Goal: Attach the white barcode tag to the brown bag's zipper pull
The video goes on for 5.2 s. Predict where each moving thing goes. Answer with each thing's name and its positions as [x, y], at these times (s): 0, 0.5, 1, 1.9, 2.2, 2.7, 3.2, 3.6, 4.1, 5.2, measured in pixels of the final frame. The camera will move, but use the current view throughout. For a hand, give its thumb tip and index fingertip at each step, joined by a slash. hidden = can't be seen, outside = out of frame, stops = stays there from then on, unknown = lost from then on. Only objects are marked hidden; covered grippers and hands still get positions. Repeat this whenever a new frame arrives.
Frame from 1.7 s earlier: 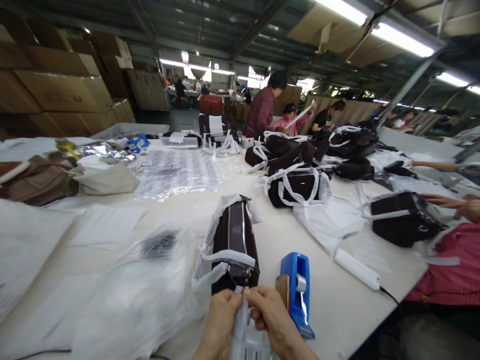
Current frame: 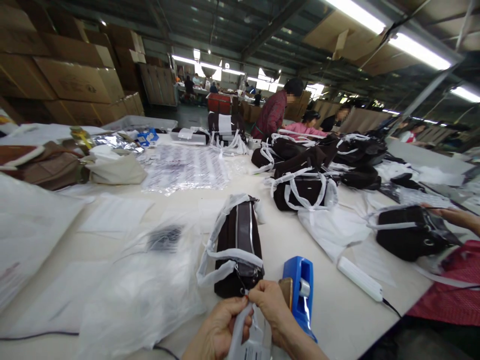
strip of clear tape: hidden hidden hidden hidden [308, 312] [311, 341] [293, 331] [247, 294] [245, 292] [251, 295]
right hand: [252, 297]/[254, 298] [253, 298]/[249, 299] [247, 292]/[250, 301] [310, 311]/[306, 311] [309, 324]/[305, 329] [309, 359]/outside [288, 338]/[291, 350] [249, 294]/[253, 305] [248, 292]/[253, 299] [259, 296]/[256, 299]

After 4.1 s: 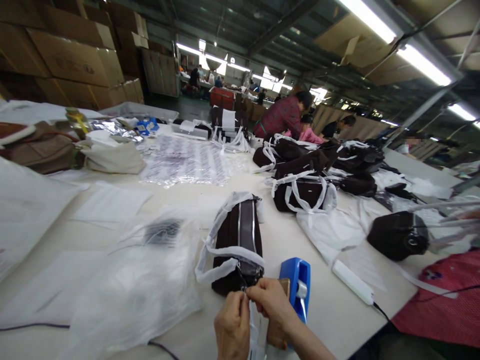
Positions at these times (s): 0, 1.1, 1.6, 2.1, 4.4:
left hand: [245, 297]/[250, 303] [246, 296]/[246, 302] [249, 297]/[253, 302] [246, 297]/[250, 303] [237, 304]/[228, 291]
right hand: [248, 290]/[253, 298] [260, 295]/[257, 298] [257, 293]/[257, 296] [245, 288]/[257, 291] [288, 327]/[279, 316]

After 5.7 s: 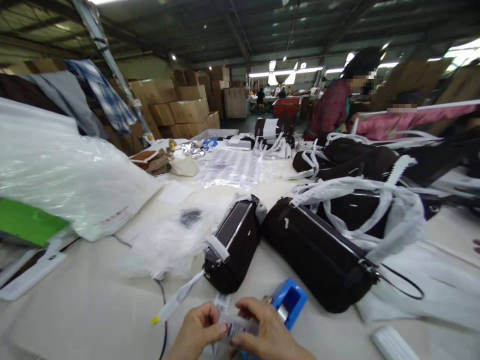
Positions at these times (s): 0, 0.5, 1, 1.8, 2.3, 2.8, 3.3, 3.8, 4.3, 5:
white barcode tag: [237, 327] [280, 310] [286, 292] [250, 276] [226, 307] [218, 316] [210, 325] stops
right hand: [238, 340]/[237, 310] [280, 318]/[279, 309] [287, 298]/[286, 292] [247, 277]/[249, 252] [238, 281]/[241, 290] [242, 261]/[241, 270] [244, 267]/[245, 279] [241, 256]/[238, 264] [236, 245]/[236, 253] [231, 251]/[232, 254]

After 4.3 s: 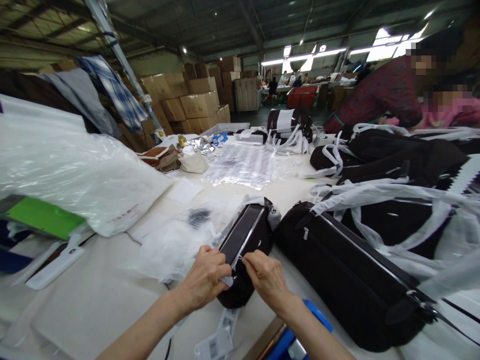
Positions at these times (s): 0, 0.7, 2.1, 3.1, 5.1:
left hand: [226, 283]/[225, 281] [226, 282]/[227, 281] [237, 276]/[232, 274] [221, 271]/[234, 271] unknown
right hand: [246, 259]/[246, 268] [240, 266]/[241, 269] [260, 290]/[252, 299] [243, 284]/[240, 288] [245, 279]/[243, 283]

